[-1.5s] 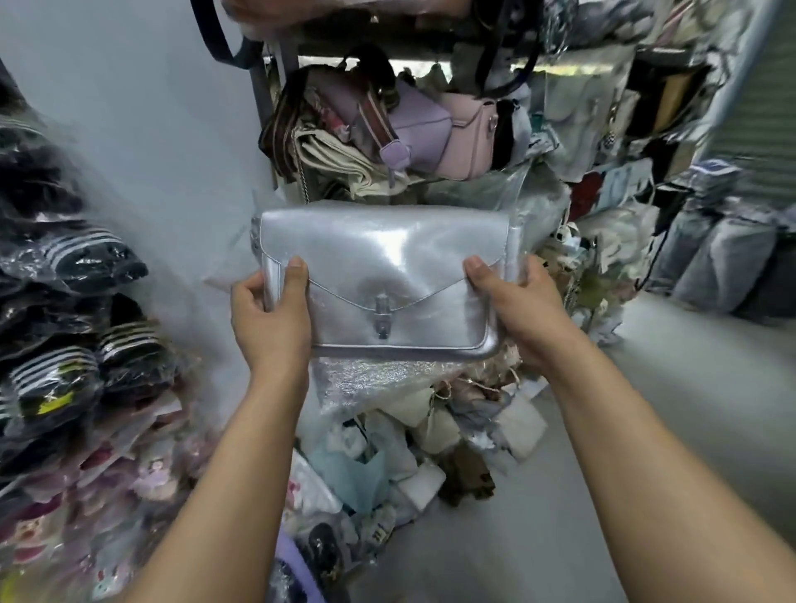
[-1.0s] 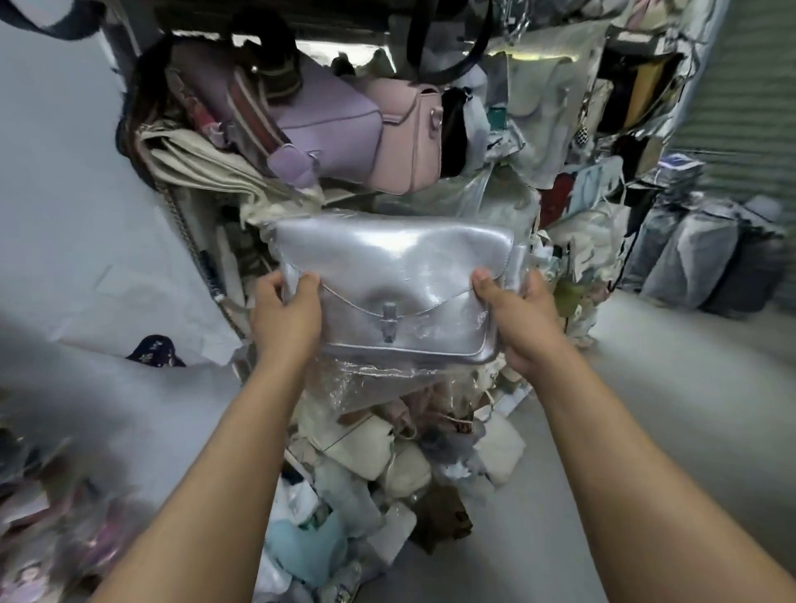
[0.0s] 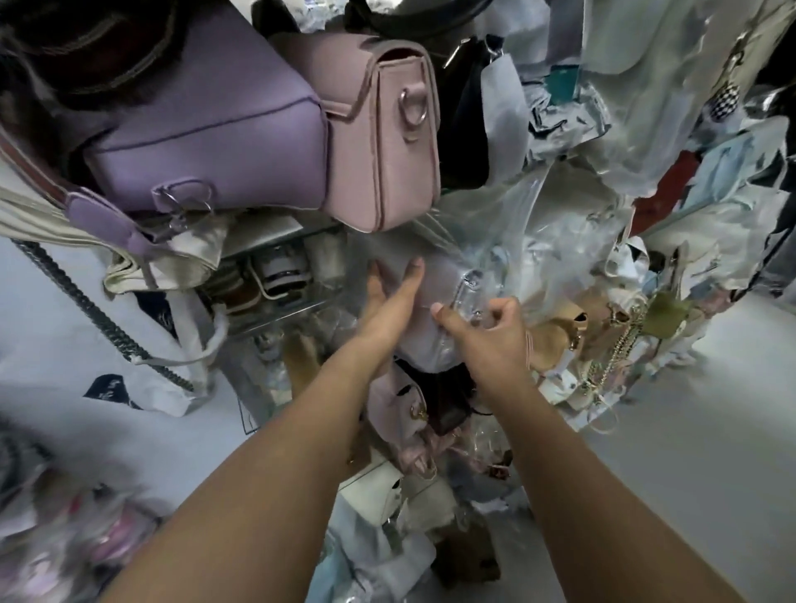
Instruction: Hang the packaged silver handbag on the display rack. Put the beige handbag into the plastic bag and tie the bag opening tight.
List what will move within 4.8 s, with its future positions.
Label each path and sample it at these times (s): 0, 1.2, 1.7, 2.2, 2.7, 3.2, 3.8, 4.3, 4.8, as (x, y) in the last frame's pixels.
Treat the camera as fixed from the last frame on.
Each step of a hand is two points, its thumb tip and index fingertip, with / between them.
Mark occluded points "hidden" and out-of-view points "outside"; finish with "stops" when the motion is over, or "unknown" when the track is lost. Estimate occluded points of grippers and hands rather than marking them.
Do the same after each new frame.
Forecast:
silver handbag in clear wrap: (420, 292) (377, 334) hidden hidden hidden hidden hidden hidden hidden
left hand: (427, 253)/(374, 255) (85, 516)/(97, 477) unknown
right hand: (436, 307)/(478, 311) (154, 474)/(186, 399) unknown

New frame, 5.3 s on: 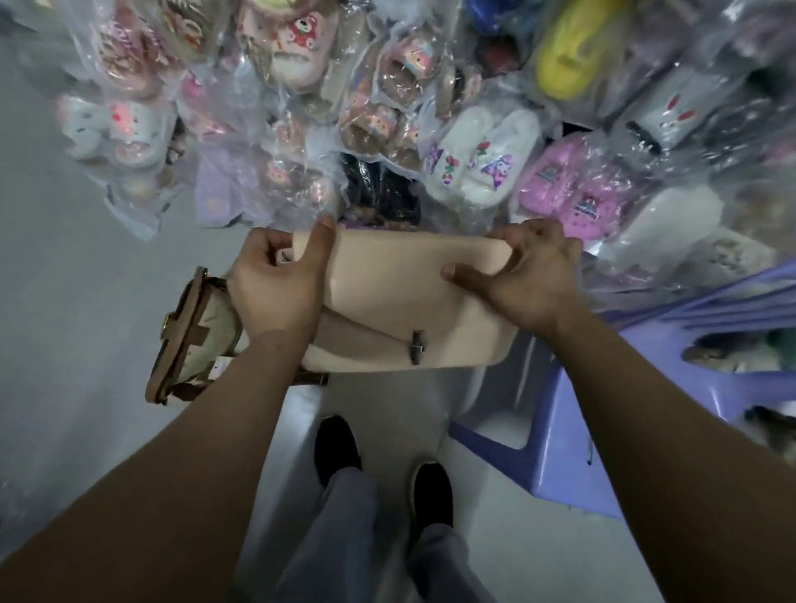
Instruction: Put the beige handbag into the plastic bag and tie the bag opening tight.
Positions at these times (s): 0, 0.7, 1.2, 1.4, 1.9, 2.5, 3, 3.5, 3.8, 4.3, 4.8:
beige handbag with chain strap: (404, 301) (562, 406) (680, 440) (659, 439) (672, 434) (685, 445) stops
clear plastic bag with white lettering: hidden hidden hidden hidden (704, 467) (704, 467) (704, 467) (668, 455) (686, 462) outside outside
left hand: (323, 211)/(301, 255) (540, 324)/(505, 356) (682, 374)/(628, 381) (686, 392)/(614, 367) (699, 411)/(671, 373) (795, 513)/(786, 501) (645, 476)/(635, 475) (608, 461)/(617, 475) (633, 467)/(613, 467) outside/(754, 469) outside
right hand: (446, 266)/(478, 248) (693, 389)/(667, 397) outside/(766, 432) (752, 437)/(743, 442) (745, 454)/(753, 446) outside (668, 482)/(661, 473) (611, 471)/(613, 460) (650, 480)/(650, 470) outside/(787, 529) outside

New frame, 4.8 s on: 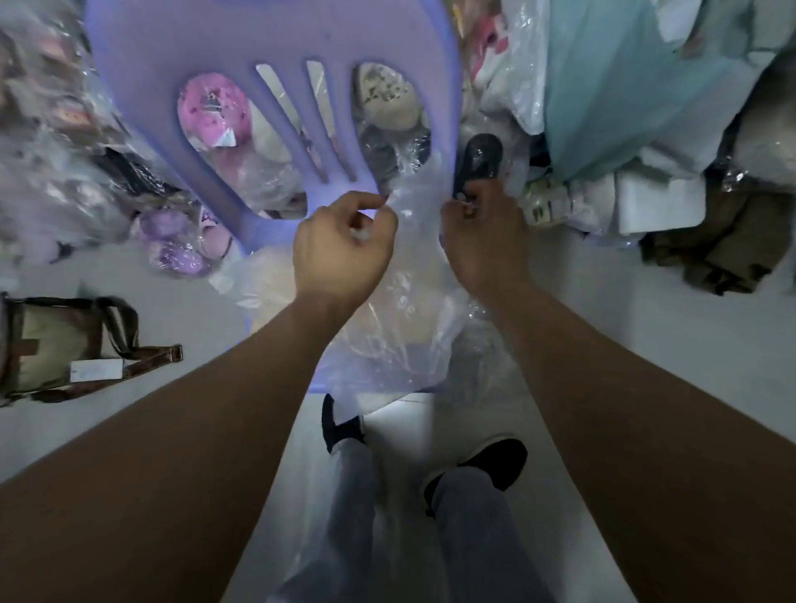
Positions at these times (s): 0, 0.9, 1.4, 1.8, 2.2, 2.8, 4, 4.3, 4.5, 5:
beige handbag with chain strap: (367, 305) (367, 305) (367, 305) (367, 305) (353, 288) (327, 325) (270, 238) (297, 235) (303, 233) (307, 236)
clear plastic bag with white lettering: (392, 305) (210, 335) (175, 301) (171, 277) (151, 277) (57, 331) (102, 180) (138, 187) (142, 182) (155, 180)
left hand: (381, 208)/(385, 208) (234, 261)/(223, 279) (189, 252)/(196, 263) (180, 251)/(172, 244) (145, 272)/(167, 255) (131, 248)/(138, 243) (158, 229)/(106, 210) (212, 248)/(218, 245) (210, 255)/(211, 241) (224, 221)/(229, 205)
right hand: (452, 201)/(465, 191) (269, 286)/(274, 287) (215, 292)/(214, 285) (243, 270)/(237, 274) (273, 275)/(281, 236) (249, 304)/(266, 282) (281, 192)/(286, 161) (323, 168)/(314, 146) (332, 155)/(329, 153) (347, 173)/(336, 152)

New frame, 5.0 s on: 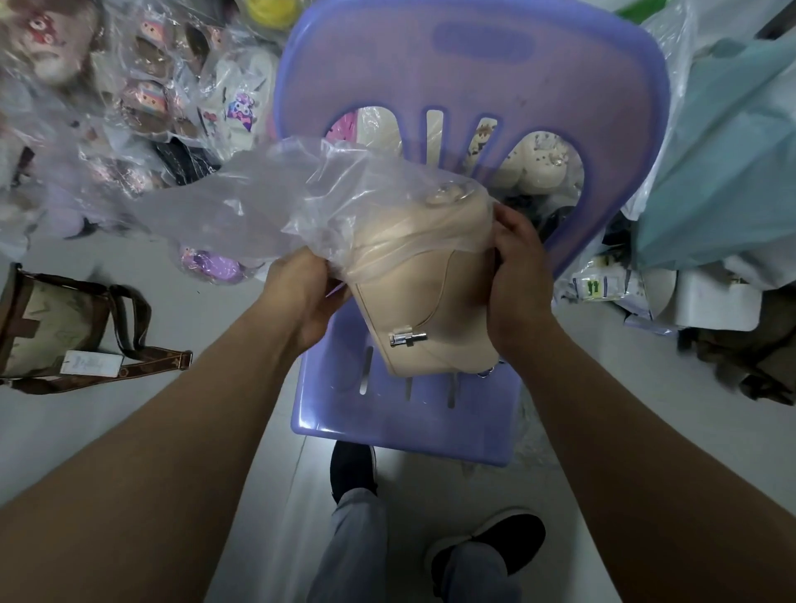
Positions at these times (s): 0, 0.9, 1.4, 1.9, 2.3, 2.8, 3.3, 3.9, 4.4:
beige handbag with chain strap: (420, 283) (418, 287) (412, 296) (409, 297) (413, 298) (392, 289) (407, 287) (404, 281) (400, 283)
clear plastic bag with white lettering: (311, 205) (312, 219) (316, 226) (320, 249) (326, 248) (314, 231) (308, 240) (328, 218) (359, 212)
left hand: (343, 253)/(350, 237) (335, 285)/(333, 278) (333, 300)/(328, 300) (341, 307)/(339, 314) (360, 323)/(359, 311) (336, 289)/(332, 268) (331, 302)/(341, 289) (340, 292)/(332, 282) (326, 274)/(353, 277)
right hand: (491, 232)/(483, 208) (491, 247)/(471, 215) (496, 241)/(482, 238) (483, 261)/(472, 236) (496, 258)/(498, 237) (494, 253)/(485, 244) (490, 288)/(482, 269) (493, 281)/(476, 301) (482, 269)/(464, 265)

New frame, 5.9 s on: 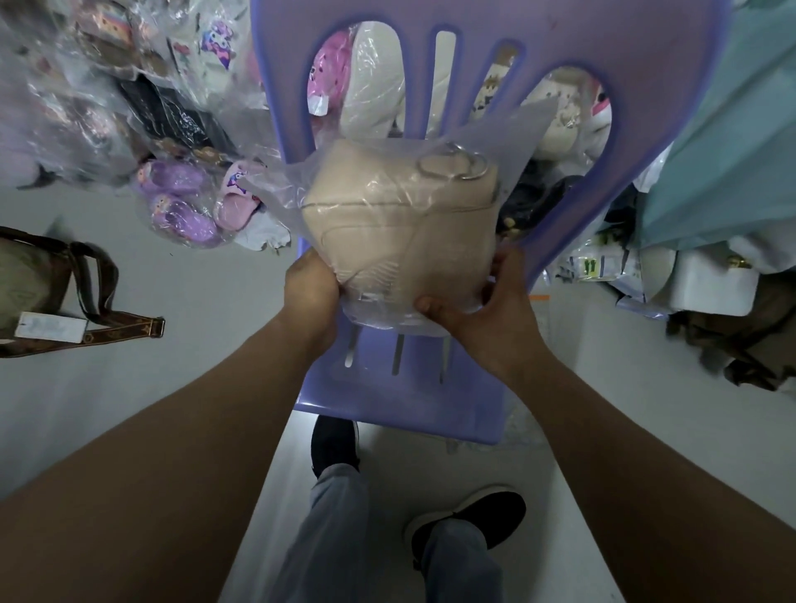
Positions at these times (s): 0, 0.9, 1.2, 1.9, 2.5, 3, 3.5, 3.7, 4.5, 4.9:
beige handbag with chain strap: (400, 230) (402, 280) (388, 247) (425, 128) (445, 94) (468, 133) (449, 142) (432, 147) (463, 195) (476, 188)
clear plastic bag with white lettering: (400, 218) (404, 274) (386, 221) (412, 153) (456, 131) (463, 153) (449, 142) (429, 137) (477, 181) (496, 175)
left hand: (350, 248)/(356, 243) (288, 213)/(337, 256) (292, 190)/(344, 216) (235, 1)/(269, 47) (507, 167)/(456, 123) (447, 60)/(387, 83) (384, 34)/(324, 117) (345, 30)/(301, 32) (604, 73)/(594, 27) (599, 28)/(580, 31)
right hand: (418, 302)/(472, 257) (435, 259)/(452, 264) (458, 202)/(469, 226) (561, 88)/(533, 88) (555, 66)/(563, 63) (583, 106)/(547, 95) (601, 65)/(573, 63) (587, 69)/(560, 58) (607, 108)/(612, 83) (615, 83)/(637, 76)

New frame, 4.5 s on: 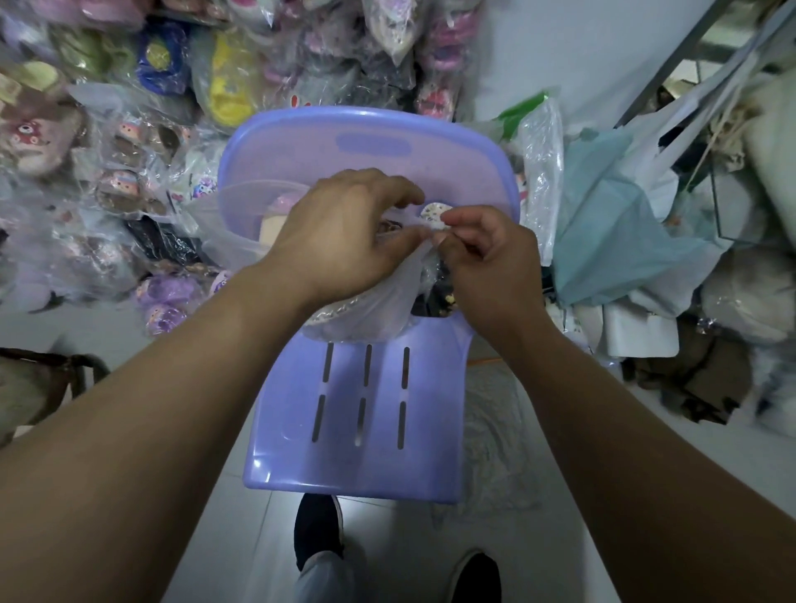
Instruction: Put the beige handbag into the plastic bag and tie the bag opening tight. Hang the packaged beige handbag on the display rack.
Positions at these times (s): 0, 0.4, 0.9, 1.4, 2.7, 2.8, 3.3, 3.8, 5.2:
beige handbag with chain strap: (358, 298) (365, 294) (354, 272) (329, 263) (386, 333) (406, 344) (630, 208) hidden hidden
clear plastic bag with white lettering: (367, 288) (378, 284) (354, 266) (329, 260) (393, 324) (409, 334) (648, 216) hidden hidden
left hand: (422, 224)/(419, 196) (416, 200)/(414, 197) (345, 189)/(343, 185) (291, 182)/(292, 181) (353, 242)/(356, 253) (368, 266)/(372, 265) (361, 185)/(320, 208) unknown
right hand: (444, 235)/(441, 223) (442, 223)/(444, 223) (387, 210)/(375, 190) (371, 202)/(360, 180) (393, 263)/(482, 252) (426, 286)/(495, 265) outside unknown

